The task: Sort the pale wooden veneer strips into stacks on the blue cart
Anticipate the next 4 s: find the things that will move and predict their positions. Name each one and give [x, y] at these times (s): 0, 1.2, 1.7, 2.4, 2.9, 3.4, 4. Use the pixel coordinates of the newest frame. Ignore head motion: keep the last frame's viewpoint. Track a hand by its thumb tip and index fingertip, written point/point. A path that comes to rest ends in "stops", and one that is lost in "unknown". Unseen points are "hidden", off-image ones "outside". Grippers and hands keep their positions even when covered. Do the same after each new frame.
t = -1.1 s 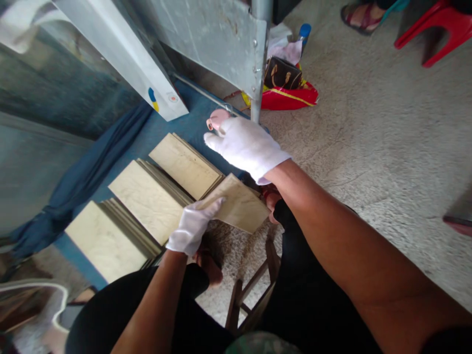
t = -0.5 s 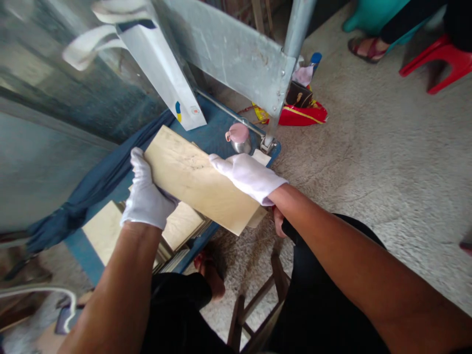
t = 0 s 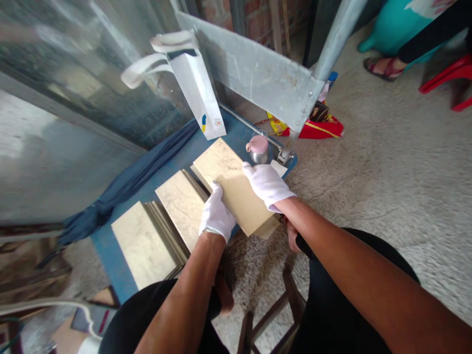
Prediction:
pale wooden veneer strip: [237, 194] [220, 178] stops
left hand: [218, 181]/[230, 177] [212, 173]/[205, 177] [220, 188]/[217, 187] [200, 192]/[181, 188] stops
right hand: [244, 167]/[247, 178] [243, 160]/[247, 170] [247, 158]/[248, 165] [240, 168]/[245, 178] [237, 169]/[239, 176] [227, 165]/[230, 172] [229, 170]/[232, 170]

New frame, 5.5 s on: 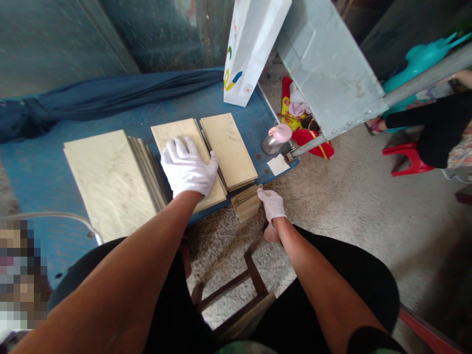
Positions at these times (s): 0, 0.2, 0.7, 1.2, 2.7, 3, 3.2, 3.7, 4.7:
pale wooden veneer strip: [249, 207] [250, 208] [253, 213] [241, 215] [233, 153] [233, 154] [233, 154] [228, 150] [228, 150]
right hand: [258, 190]/[258, 194] [261, 194]/[259, 196] [262, 217]/[261, 207] [247, 215]/[246, 212] [225, 115]/[230, 124] [222, 118]/[229, 128] [225, 119]/[233, 127] [246, 125]/[247, 135] [264, 196]/[260, 193]

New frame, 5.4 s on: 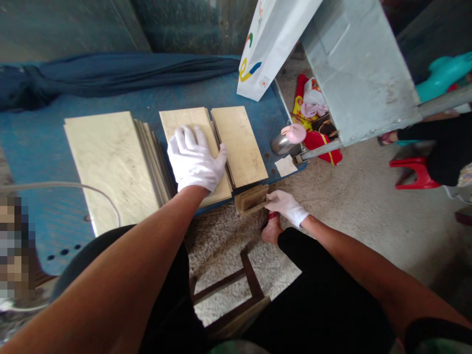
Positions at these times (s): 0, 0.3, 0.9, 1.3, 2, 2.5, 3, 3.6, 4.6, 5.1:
pale wooden veneer strip: [254, 208] [255, 212] [252, 221] [272, 197] [250, 165] [241, 151] [237, 147] stops
right hand: [266, 207]/[266, 200] [264, 215]/[262, 208] [255, 210]/[258, 210] [279, 145]/[270, 155] unknown

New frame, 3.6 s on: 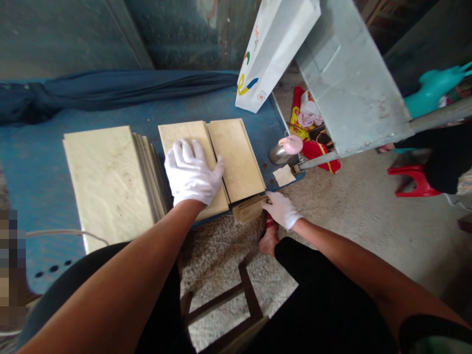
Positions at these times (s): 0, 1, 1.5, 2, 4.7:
pale wooden veneer strip: hidden [252, 212] [255, 213] [260, 223] [238, 159]
right hand: [264, 202]/[264, 199] [260, 195]/[262, 197] [264, 200]/[264, 199] [273, 232]/[264, 221] unknown

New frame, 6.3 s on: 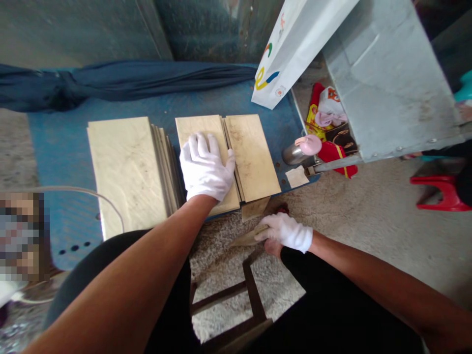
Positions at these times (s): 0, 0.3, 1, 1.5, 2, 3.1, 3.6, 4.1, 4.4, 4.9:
pale veneer strip with dark speckles: [263, 223] [277, 226] [257, 158] [257, 160] [256, 159] [256, 159] [256, 159] [256, 159] [256, 159] hidden
smudged pale veneer strip: [254, 208] [254, 208] [254, 208] [254, 208] [254, 208] [254, 210] [255, 216] [273, 237] [268, 176] hidden

